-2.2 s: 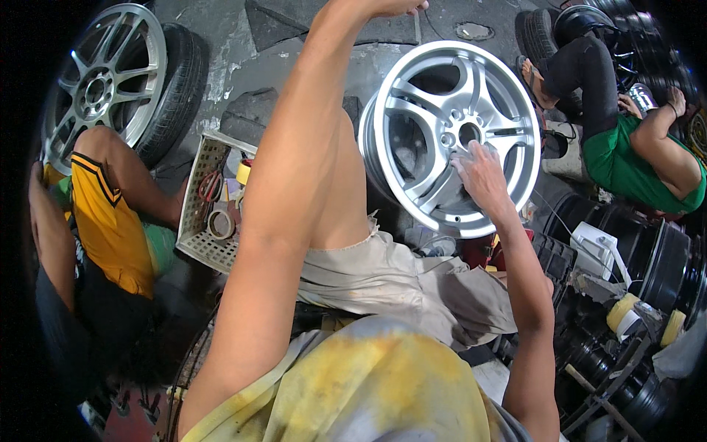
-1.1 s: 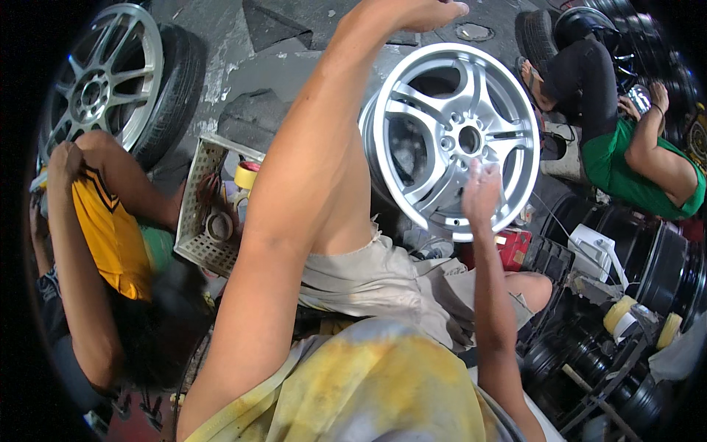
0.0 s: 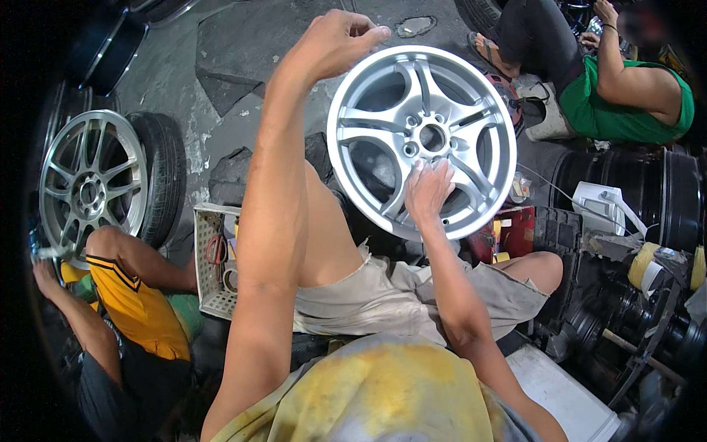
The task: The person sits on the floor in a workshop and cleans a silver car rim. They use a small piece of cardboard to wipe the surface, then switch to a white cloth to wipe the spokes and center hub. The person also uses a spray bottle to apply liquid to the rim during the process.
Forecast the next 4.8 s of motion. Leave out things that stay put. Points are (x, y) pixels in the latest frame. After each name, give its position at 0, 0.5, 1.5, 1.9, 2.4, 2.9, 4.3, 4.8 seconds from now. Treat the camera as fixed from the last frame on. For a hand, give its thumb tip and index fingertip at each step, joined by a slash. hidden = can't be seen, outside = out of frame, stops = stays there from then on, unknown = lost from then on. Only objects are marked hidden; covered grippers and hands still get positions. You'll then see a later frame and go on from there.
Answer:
small grayish-white wiping cloth: (430, 165) (432, 158) (428, 175) (427, 174) (426, 187) (423, 188) (431, 168) (510, 196)
left hand: (384, 35)/(372, 40) (378, 32)/(361, 45) (387, 29)/(373, 38) (383, 30)/(372, 37) (384, 38)/(371, 44) (388, 43)/(375, 48) (387, 54)/(373, 58) (390, 72)/(367, 77)
right hand: (416, 170)/(421, 171) (430, 154)/(429, 165) (429, 180)/(436, 176) (425, 183)/(428, 176) (428, 192)/(430, 186) (422, 188)/(438, 187) (419, 171)/(423, 178) (518, 191)/(508, 193)

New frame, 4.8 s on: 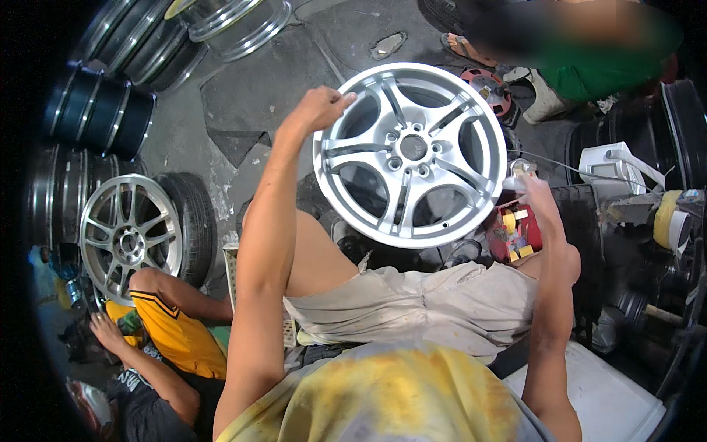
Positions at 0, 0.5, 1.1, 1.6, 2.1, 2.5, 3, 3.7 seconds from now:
small grayish-white wiping cloth: (513, 183) (473, 205) (440, 164) (446, 163) (447, 161) (542, 169) (543, 206) hidden
left hand: (355, 97)/(341, 107) (367, 125)/(352, 140) (373, 113)/(361, 113) (339, 95)/(331, 98) (341, 92)/(332, 96) (346, 89)/(338, 94) (380, 110)/(367, 106) unknown
right hand: (519, 176)/(511, 180) (485, 186)/(478, 198) (437, 174)/(435, 167) (438, 172)/(440, 168) (437, 172)/(442, 170) (544, 163)/(541, 161) (542, 199)/(541, 202) (519, 194)/(522, 188)

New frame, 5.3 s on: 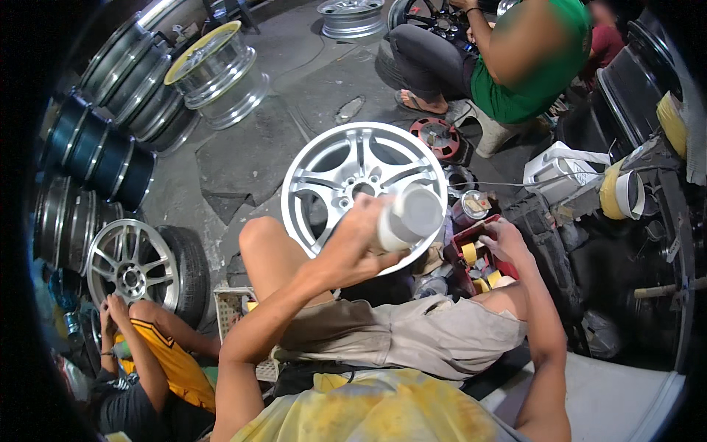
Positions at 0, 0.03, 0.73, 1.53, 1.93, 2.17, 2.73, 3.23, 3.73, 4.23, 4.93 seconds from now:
pale drinking bottle with black lettering: (392, 225) (404, 229) (382, 245) (355, 86) (354, 99) (362, 102) (371, 99) (354, 93) (304, 58) (534, 159) (592, 291)
gray bottle cap: (418, 211) (432, 222) (422, 248) (483, 205) (490, 221) (487, 217) (481, 208) (463, 215) (486, 195) (510, 294) hidden
left hand: (401, 255)/(401, 203) (405, 258)/(411, 210) (388, 266)/(405, 227) (364, 99)/(356, 80) (363, 99)/(351, 89) (370, 103)/(357, 92) (372, 104)/(376, 89) (356, 93)/(352, 79) (304, 49)/(299, 40) (538, 186)/(545, 143) (578, 303)/(608, 275)
right hand: (482, 240)/(484, 228) (481, 237)/(481, 228) (418, 264)/(433, 217) (478, 218)/(484, 185) (484, 234)/(495, 205) (480, 229)/(490, 203) (474, 220)/(483, 194) (460, 232)/(468, 201) (469, 209)/(495, 180) (504, 291)/(526, 290) (571, 274)/(584, 276)

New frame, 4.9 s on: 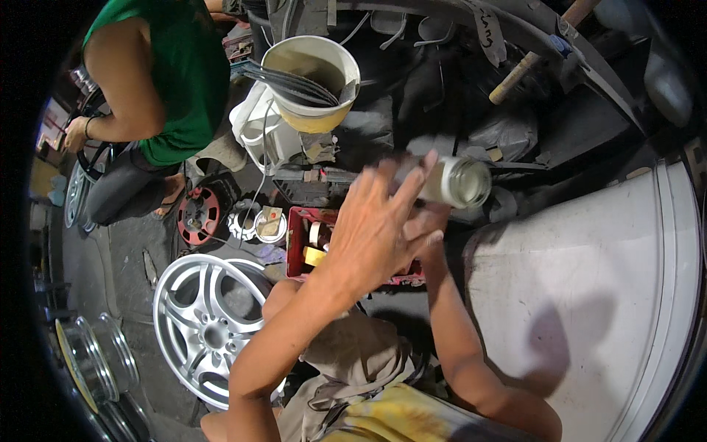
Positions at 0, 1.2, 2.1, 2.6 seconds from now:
pale drinking bottle with black lettering: (437, 180) (512, 148) (441, 170) (185, 267)
left hand: (428, 234)/(427, 169) (378, 259)/(371, 255) (370, 259)/(362, 249) (225, 297)/(161, 259)
right hand: (396, 190)/(415, 168) (514, 137)/(512, 134) (443, 167)/(431, 157) (251, 239)/(234, 198)

